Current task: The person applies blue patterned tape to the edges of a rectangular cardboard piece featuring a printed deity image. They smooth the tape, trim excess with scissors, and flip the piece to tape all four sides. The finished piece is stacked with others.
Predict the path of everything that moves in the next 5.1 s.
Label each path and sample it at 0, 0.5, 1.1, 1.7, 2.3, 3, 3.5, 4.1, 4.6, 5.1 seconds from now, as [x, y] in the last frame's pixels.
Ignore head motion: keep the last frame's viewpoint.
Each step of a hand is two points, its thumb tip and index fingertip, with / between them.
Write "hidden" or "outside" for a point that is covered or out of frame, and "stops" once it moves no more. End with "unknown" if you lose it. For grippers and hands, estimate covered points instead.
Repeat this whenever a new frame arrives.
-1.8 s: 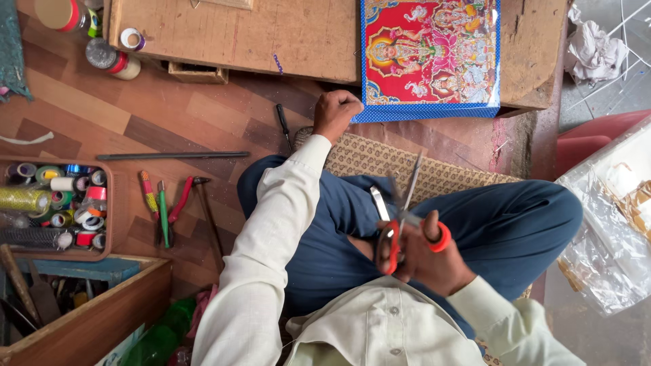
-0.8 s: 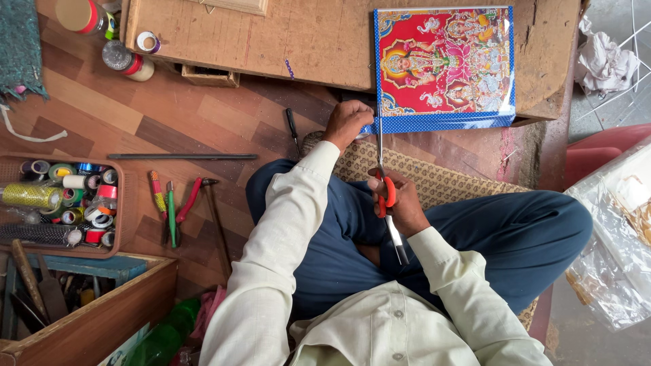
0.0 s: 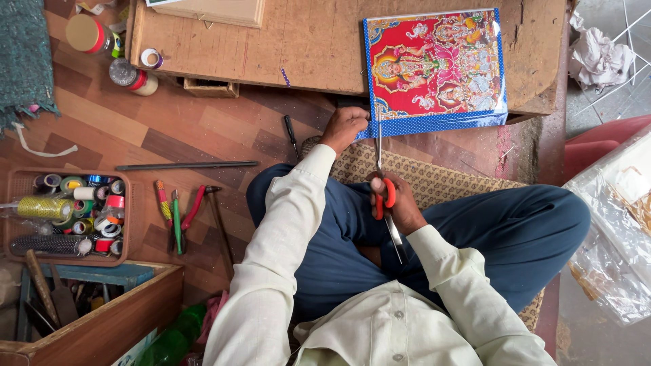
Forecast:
deity picture board with blue taped edges: [435, 69] [435, 69] [435, 69] [435, 69] [435, 69] [435, 69] [435, 69] [484, 84] [537, 60] [441, 40]
orange-handled scissors: [380, 179] [378, 177] [377, 176] [391, 192] [391, 202] [388, 201] [398, 204] stops
roll of blue patterned tape: [361, 133] [361, 134] [360, 133] [334, 101] [304, 62] stops
left hand: [365, 122]/[369, 119] [367, 119]/[365, 123] [365, 120]/[367, 124] [320, 73]/[310, 27] [342, 140]/[342, 140] [347, 167]/[345, 162] [427, 174]/[431, 162] [428, 124]/[430, 128] [459, 76]/[428, 24] [380, 18]/[372, 10]
right hand: [372, 181]/[366, 181] [367, 180]/[365, 176] [363, 182]/[364, 176] [402, 217]/[397, 193] [407, 223]/[401, 189] [402, 225]/[401, 195] [475, 182]/[471, 175] [429, 176]/[436, 160] [586, 133]/[590, 120] [537, 31]/[537, 27]

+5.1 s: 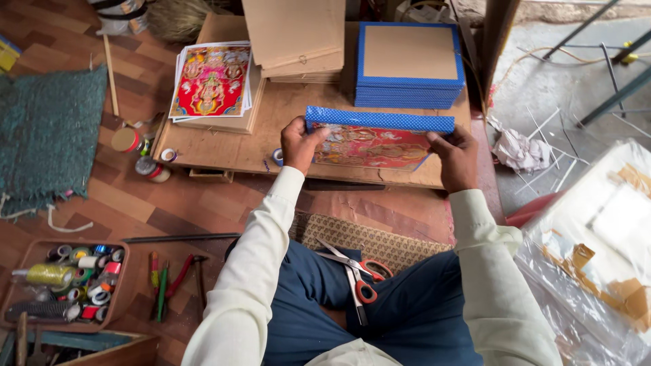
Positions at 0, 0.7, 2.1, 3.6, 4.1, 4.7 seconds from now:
deity picture board with blue taped edges: [374, 140] [375, 146] [377, 144] [377, 142] [369, 172] [360, 163]
roll of blue patterned tape: [279, 157] [279, 157] [279, 157] [279, 157] [292, 162] [307, 169]
left hand: [326, 128]/[321, 123] [316, 118]/[316, 127] [363, 137]/[367, 129] [313, 112]/[314, 110] [293, 130]/[284, 125] [309, 182]/[306, 172]
right hand: [432, 133]/[432, 130] [446, 126]/[444, 134] [380, 117]/[390, 122] [439, 134]/[452, 123] [398, 200]/[396, 198] [382, 210]/[377, 211]

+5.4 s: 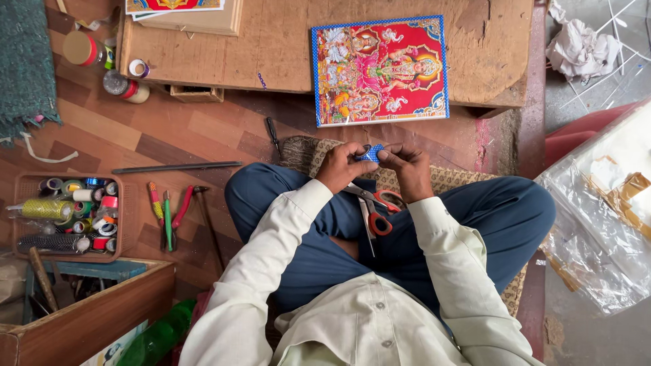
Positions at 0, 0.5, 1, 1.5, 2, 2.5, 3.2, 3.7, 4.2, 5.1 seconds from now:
roll of blue patterned tape: [371, 154] [309, 144] [307, 137] [307, 134] [306, 135] hidden hidden [312, 137] [315, 135] [329, 133]
left hand: [373, 164]/[365, 157] [334, 148]/[313, 148] [320, 136]/[313, 129] [320, 133]/[314, 128] [321, 133]/[315, 128] [322, 131]/[317, 128] [322, 129]/[317, 129] [319, 129]/[318, 127] [322, 127]/[323, 128] [335, 124]/[335, 120]
right hand: [383, 152]/[381, 152] [439, 127]/[439, 132] [451, 124]/[448, 129] [452, 123]/[449, 127] [451, 121]/[450, 131] [452, 119]/[455, 114] [451, 119]/[455, 113] [453, 117]/[454, 113] [384, 120]/[401, 120] [378, 223]/[375, 205]

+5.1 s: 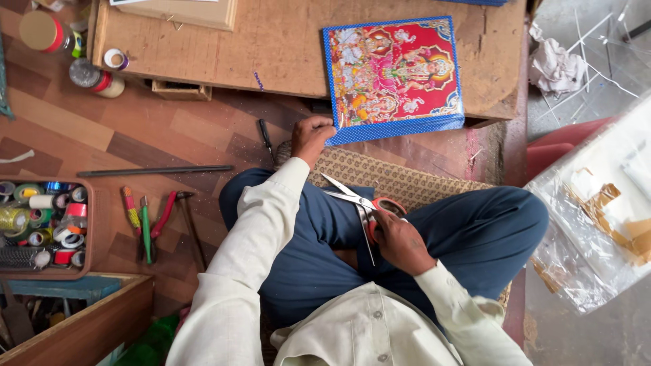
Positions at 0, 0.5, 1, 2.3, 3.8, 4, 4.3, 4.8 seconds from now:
deity picture board with blue taped edges: [393, 77] [393, 77] [393, 77] [393, 77] [428, 93] [454, 103] [488, 111] [456, 70]
orange-handled scissors: [367, 205] [369, 204] [367, 207] [346, 186] [367, 194] stops
roll of blue patterned tape: [328, 139] [327, 139] [328, 137] [329, 138] [265, 72] stops
left hand: [332, 130]/[332, 125] [333, 128]/[333, 127] [332, 128]/[332, 123] [330, 130]/[334, 120] [367, 123]/[370, 125] [389, 141]/[399, 141] [415, 145]/[424, 151] [387, 49]/[376, 28]
right hand: [377, 232]/[373, 214] [380, 228]/[379, 204] [382, 227]/[379, 202] [337, 195]/[338, 183] [420, 158]/[404, 147] [420, 156]/[415, 149] [452, 145]/[439, 147] [520, 96]/[522, 87]

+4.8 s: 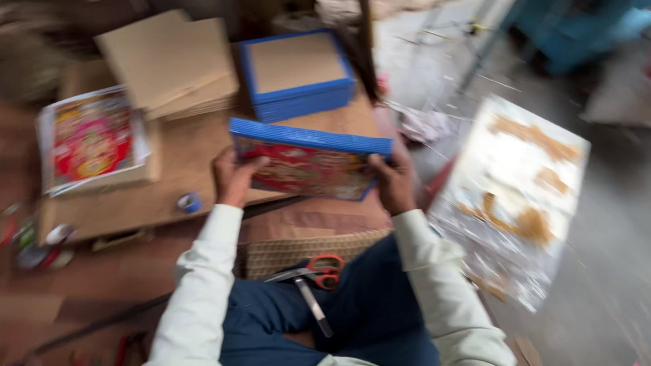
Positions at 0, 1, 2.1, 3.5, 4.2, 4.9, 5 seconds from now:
deity picture board with blue taped edges: [308, 159] [283, 158] [275, 166] [284, 160] [303, 206] [311, 205] [310, 204]
left hand: [267, 159]/[256, 148] [217, 150]/[218, 160] [209, 149]/[213, 161] [227, 149]/[210, 141] [225, 156]/[232, 161] [253, 196]/[256, 196] [251, 197]/[255, 197]
right hand: [371, 158]/[370, 151] [343, 124]/[343, 130] [282, 142]/[299, 143] [328, 134]/[337, 122] [372, 152]/[370, 172] [382, 160]/[368, 157] [382, 161]/[368, 157]

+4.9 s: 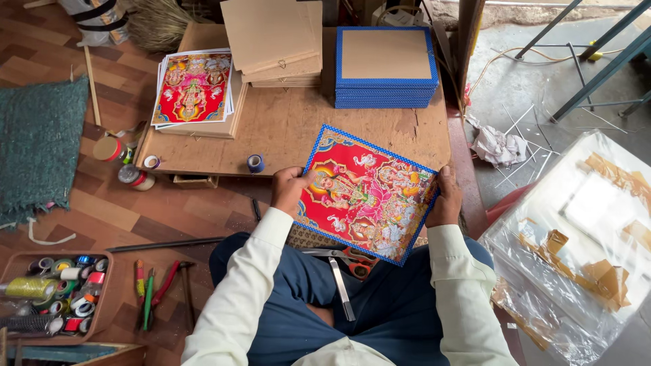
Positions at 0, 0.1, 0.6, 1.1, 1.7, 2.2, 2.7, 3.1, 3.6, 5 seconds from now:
deity picture board with blue taped edges: [366, 193] [366, 192] [368, 165] [389, 58] stops
plain brown cardboard sheet: [267, 34] [267, 34] [267, 34] [267, 34] [267, 34] [267, 34] [267, 34] [268, 24] [250, 24] [343, 158]
left hand: [315, 171]/[317, 172] [313, 171]/[316, 173] [302, 167]/[309, 173] [341, 80]/[335, 67] [353, 92]/[344, 70] [349, 94]/[338, 72] [253, 81]/[237, 82] [238, 57]/[234, 59] [203, 2]/[196, 2] [314, 199]/[287, 178]
right hand: [449, 168]/[435, 162] [449, 169]/[435, 162] [432, 175]/[422, 178] [442, 85]/[442, 80] [427, 90]/[432, 78] [427, 93]/[439, 76] [364, 205]/[365, 187] [364, 200]/[366, 186] [378, 168]/[401, 144] [376, 200]/[399, 184]

